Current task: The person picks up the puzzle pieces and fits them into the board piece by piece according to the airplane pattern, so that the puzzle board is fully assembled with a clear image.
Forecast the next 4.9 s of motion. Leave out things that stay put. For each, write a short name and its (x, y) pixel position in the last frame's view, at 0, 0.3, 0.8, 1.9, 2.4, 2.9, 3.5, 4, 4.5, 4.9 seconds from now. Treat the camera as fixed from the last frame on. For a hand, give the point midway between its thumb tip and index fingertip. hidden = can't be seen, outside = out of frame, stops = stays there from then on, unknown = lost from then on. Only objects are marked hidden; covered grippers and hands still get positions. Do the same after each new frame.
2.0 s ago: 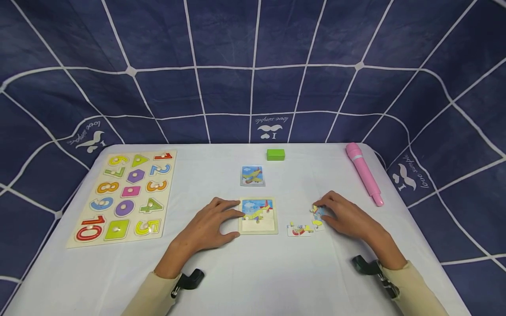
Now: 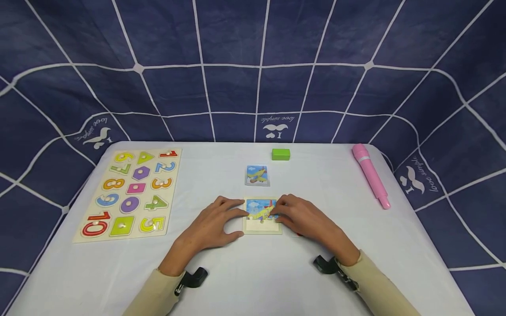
white jigsaw piece with red patch: (299, 232) (299, 232) (299, 232) (299, 232) (296, 229) (281, 228) (268, 225) (260, 225) (256, 226) (252, 227)
right hand: (272, 221) (271, 221) (271, 222) (294, 234) (291, 233) (279, 230) (266, 230) (257, 229) (252, 231) (247, 231)

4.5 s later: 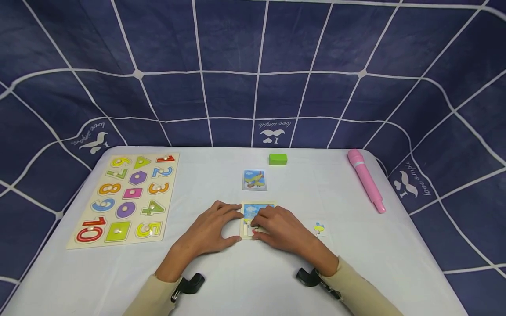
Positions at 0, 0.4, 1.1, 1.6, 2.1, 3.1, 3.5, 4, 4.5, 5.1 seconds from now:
yellow and red jigsaw piece: (308, 233) (308, 233) (308, 233) (308, 233) (308, 233) (308, 235) (307, 235) (306, 234) (302, 232) (290, 231)
right hand: (249, 235) (245, 235) (245, 235) (245, 234) (246, 236) (286, 230) (297, 237) (303, 239) (302, 238) (288, 236)

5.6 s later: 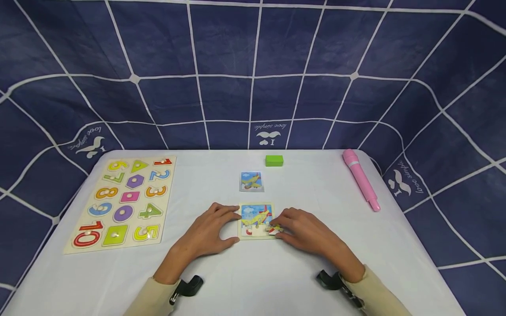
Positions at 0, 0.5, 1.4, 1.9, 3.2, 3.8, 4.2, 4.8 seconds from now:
yellow and red jigsaw piece: (272, 229) (260, 229) stops
white jigsaw piece with yellow patch: (316, 227) (316, 227) (316, 227) (316, 227) (316, 227) (316, 227) (316, 229) (299, 229)
right hand: (272, 235) (261, 239) (254, 237) (254, 237) (297, 232) (311, 234) (311, 234) (295, 234)

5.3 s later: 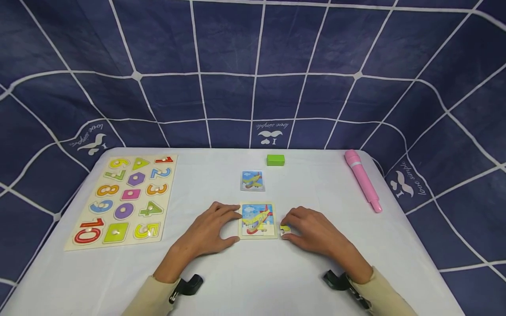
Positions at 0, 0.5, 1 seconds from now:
white jigsaw piece with yellow patch: (285, 230) (273, 229) hidden
right hand: (281, 235) (268, 234) unknown

